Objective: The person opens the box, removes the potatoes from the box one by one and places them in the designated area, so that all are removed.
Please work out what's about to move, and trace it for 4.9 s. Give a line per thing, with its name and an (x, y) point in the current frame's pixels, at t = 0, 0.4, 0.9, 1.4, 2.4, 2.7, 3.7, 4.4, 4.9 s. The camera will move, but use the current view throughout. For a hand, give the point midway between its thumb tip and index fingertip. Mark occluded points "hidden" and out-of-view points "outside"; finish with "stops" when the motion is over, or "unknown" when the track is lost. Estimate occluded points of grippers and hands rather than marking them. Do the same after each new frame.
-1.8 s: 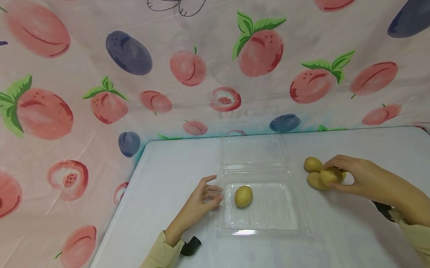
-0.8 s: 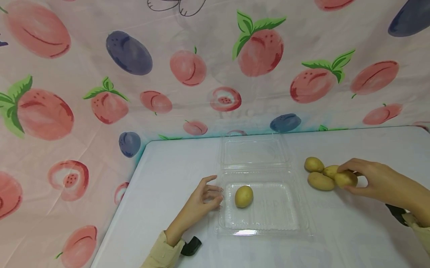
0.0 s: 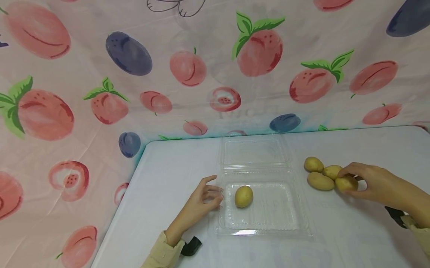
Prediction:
right hand: (342, 186) (342, 188) (341, 189) (340, 190) (332, 186) (329, 186) (307, 181) (290, 182) (279, 183)

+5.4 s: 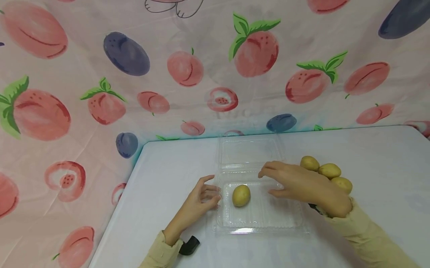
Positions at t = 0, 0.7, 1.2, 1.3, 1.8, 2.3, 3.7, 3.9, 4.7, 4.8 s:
yellow potato: (241, 196) (241, 196) (241, 196) (241, 196) (241, 196) (240, 196) (241, 196) (241, 195) (252, 185) (255, 183)
right hand: (266, 186) (257, 188) (250, 190) (248, 191) (243, 194) (241, 197) (240, 197) (241, 196) (252, 187) (255, 186)

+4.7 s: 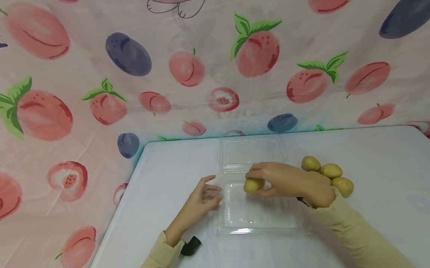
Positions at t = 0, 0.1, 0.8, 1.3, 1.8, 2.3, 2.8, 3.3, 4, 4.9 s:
yellow potato: (253, 185) (257, 183) (268, 180) (275, 177) (282, 175) (287, 173) (292, 171) (296, 169) (301, 167) (305, 167)
right hand: (253, 187) (257, 186) (268, 182) (275, 180) (282, 177) (288, 175) (292, 172) (296, 171) (299, 170) (304, 170)

